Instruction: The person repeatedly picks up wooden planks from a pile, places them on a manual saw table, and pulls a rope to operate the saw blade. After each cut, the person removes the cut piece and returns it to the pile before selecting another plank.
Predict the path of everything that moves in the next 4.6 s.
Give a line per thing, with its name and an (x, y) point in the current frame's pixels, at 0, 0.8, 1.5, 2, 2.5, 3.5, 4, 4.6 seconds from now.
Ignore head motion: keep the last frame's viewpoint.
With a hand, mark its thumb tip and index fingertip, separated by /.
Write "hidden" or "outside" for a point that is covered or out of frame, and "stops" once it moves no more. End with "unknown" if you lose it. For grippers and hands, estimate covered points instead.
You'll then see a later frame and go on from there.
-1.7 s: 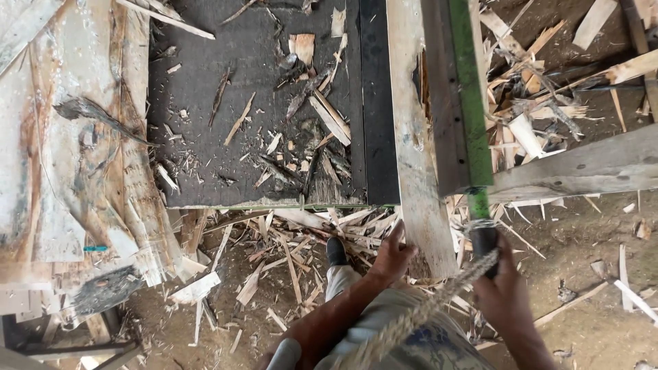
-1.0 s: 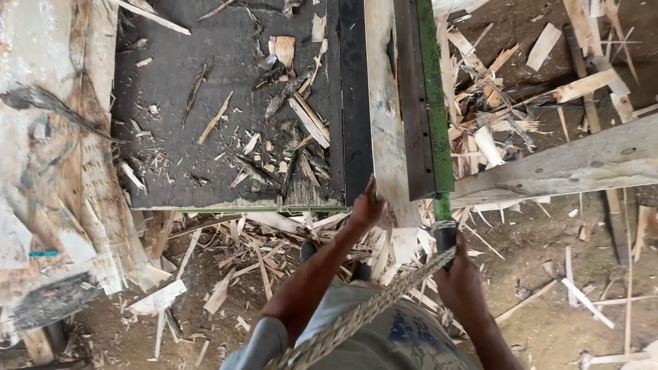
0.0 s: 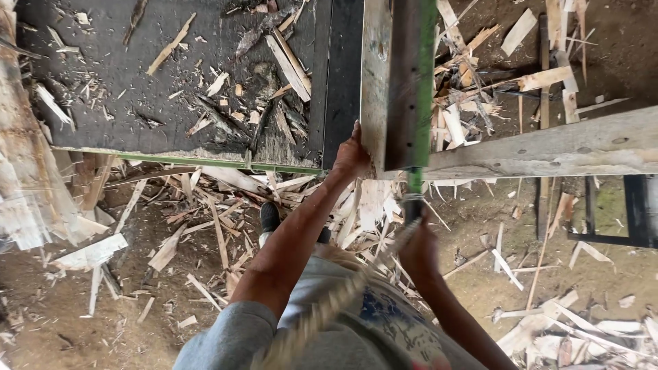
long narrow wood strip: (375, 82) (343, 50) (352, 71) (211, 77) outside hidden hidden hidden
green cutter blade lever: (412, 92) (469, 56) (457, 16) (457, 16) hidden hidden hidden hidden
braided rope: (334, 301) (206, 263) (130, 160) (130, 160) hidden hidden hidden hidden
left hand: (363, 149)/(351, 119) (323, 166)/(328, 163) (325, 96)/(358, 92) (226, 90)/(209, 67) outside (155, 192)/(163, 180) (88, 210)/(93, 199) outside/(12, 188)
right hand: (401, 228)/(424, 203) (403, 238)/(423, 211) (366, 259)/(376, 236) unknown

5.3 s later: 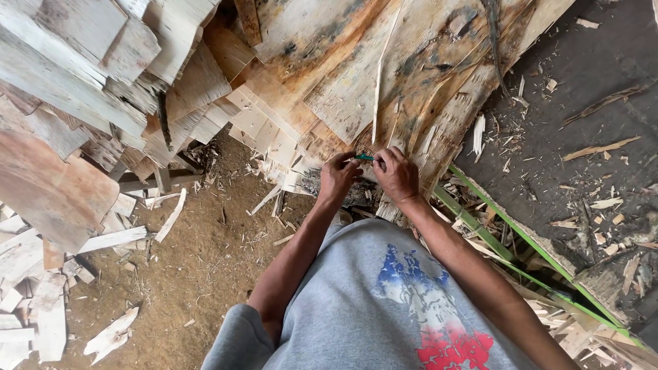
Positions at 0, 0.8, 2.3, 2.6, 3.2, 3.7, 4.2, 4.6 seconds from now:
wide split veneer sheet: (416, 57) (416, 57) (479, 20) (483, 18) outside stops
long thin wood sliver: (380, 72) (380, 72) (496, 46) (474, 76) (508, 111) (471, 164) (540, 51) (540, 51)
left hand: (356, 160)/(354, 151) (348, 157)/(327, 151) (325, 138)/(316, 136) (334, 142)/(311, 110) (338, 130)/(321, 108) (355, 129)/(342, 109) (352, 137)/(349, 102) (346, 140)/(356, 104)
right hand: (375, 160)/(379, 158) (374, 189)/(375, 183) (445, 191)/(453, 176) (449, 204)/(454, 191) (457, 230)/(458, 224) (468, 278)/(475, 276) (456, 110)/(505, 80) (473, 75)/(479, 66)

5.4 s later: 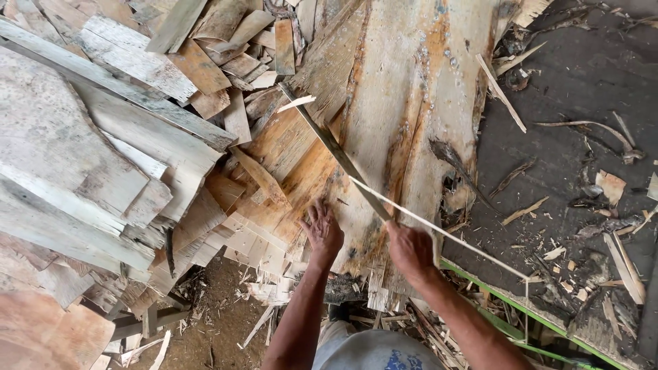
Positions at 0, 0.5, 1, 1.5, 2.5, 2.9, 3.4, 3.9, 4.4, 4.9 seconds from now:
short grey-stained wood plank: (337, 152) (317, 168) (399, 186) (460, 217) (610, 348) outside outside outside outside outside
long thin wood sliver: (442, 231) (435, 211) (516, 296) (516, 296) hidden hidden hidden hidden hidden hidden
left hand: (328, 229)/(325, 201) (336, 230)/(326, 201) (331, 236)/(330, 203) (416, 279)/(419, 279) outside/(506, 368) outside outside (651, 351)/(647, 350) (655, 334)/(647, 331) outside/(653, 322)
right hand: (391, 224)/(393, 223) (376, 250)/(365, 245) (447, 296)/(444, 297) (455, 327)/(450, 321) outside outside outside outside outside outside

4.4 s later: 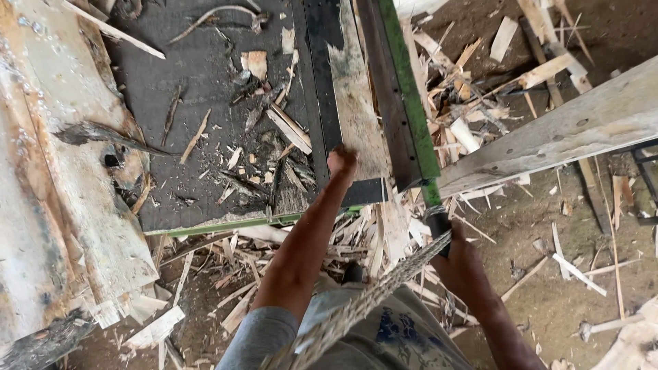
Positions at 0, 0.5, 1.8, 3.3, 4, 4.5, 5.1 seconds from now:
green cutter blade lever: (400, 98) (385, 104) (390, 110) (349, 137) stops
braided rope: (365, 301) (331, 304) (412, 271) hidden hidden hidden hidden
wide split veneer sheet: (51, 154) (51, 154) (51, 154) (51, 154) (51, 154) (51, 154) (44, 131)
short grey-stained wood plank: (359, 108) (347, 99) (313, 137) (147, 226) outside stops
left hand: (354, 153)/(352, 153) (348, 142)/(348, 144) (271, 139)/(271, 129) (212, 244)/(206, 231) outside (123, 256)/(94, 251) (50, 268)/(50, 263)
right hand: (433, 252)/(443, 230) (408, 243)/(422, 218) (434, 238)/(439, 210) (348, 236)/(349, 230) (259, 233)/(266, 229) (191, 236)/(195, 219) (164, 230)/(171, 225)

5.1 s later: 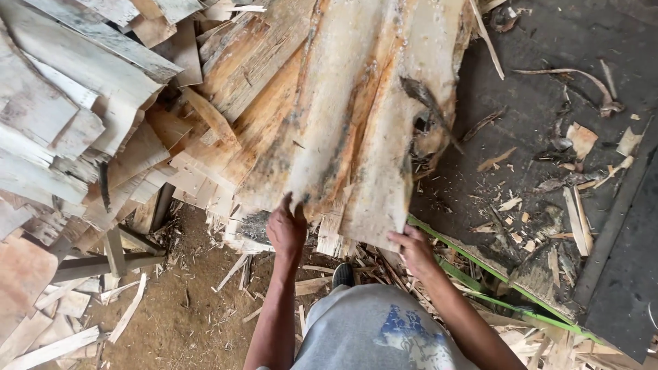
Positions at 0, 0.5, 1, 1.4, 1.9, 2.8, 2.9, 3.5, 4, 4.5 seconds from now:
wide split veneer sheet: (365, 92) (390, 94) (372, 111) (363, 122) (369, 122) (390, 104) (398, 109) (410, 140) (453, 129) (550, 194)
dark bark piece: (427, 103) (427, 103) (427, 103) (422, 145) (432, 213) hidden hidden hidden hidden hidden
left hand: (297, 200)/(291, 193) (309, 212)/(292, 195) (357, 223)/(349, 211) (353, 262)/(350, 242) (363, 257)/(352, 263) (315, 206)/(296, 187) (312, 209)/(292, 188) (335, 228)/(325, 220) (359, 216)/(352, 216) (425, 233)/(426, 224)
right hand: (391, 234)/(388, 229) (424, 265)/(426, 256) (400, 272)/(404, 269) (439, 191)/(446, 174) (447, 257)/(447, 262) (405, 229)/(425, 213) (419, 240)/(439, 223) (441, 290)/(453, 272) (476, 318)/(491, 305) (531, 336)/(552, 325)

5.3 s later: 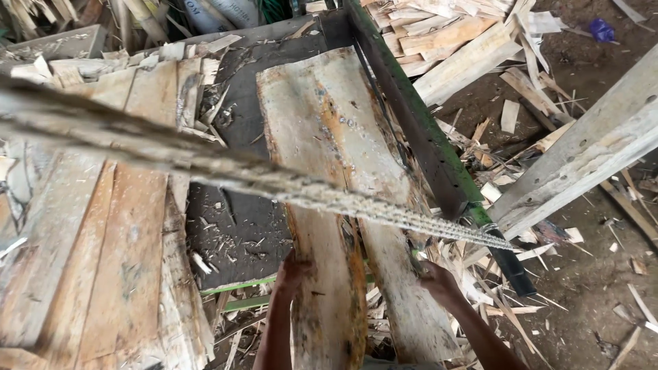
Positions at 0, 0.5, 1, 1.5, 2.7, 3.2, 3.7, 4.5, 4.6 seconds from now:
braided rope: (267, 180) (267, 180) (315, 302) (359, 332) (437, 289) (433, 304) stops
wide split veneer sheet: (344, 190) (347, 174) (349, 170) (346, 171) (339, 192) (338, 197) (328, 180) (328, 167) (329, 162)
left hand: (313, 261)/(309, 244) (329, 260)/(321, 246) (318, 236)/(310, 221) (317, 231)/(305, 213) (309, 257)/(305, 253) (304, 284)/(301, 279) (294, 287)/(293, 291) (320, 255)/(332, 254) (309, 264)/(326, 263)
right hand: (417, 280)/(422, 260) (429, 270)/(429, 259) (482, 268)/(481, 249) (472, 276)/(475, 257) (484, 265)/(484, 255) (433, 299)/(434, 288) (395, 270)/(403, 250) (304, 218)/(305, 178) (306, 227)/(302, 192)

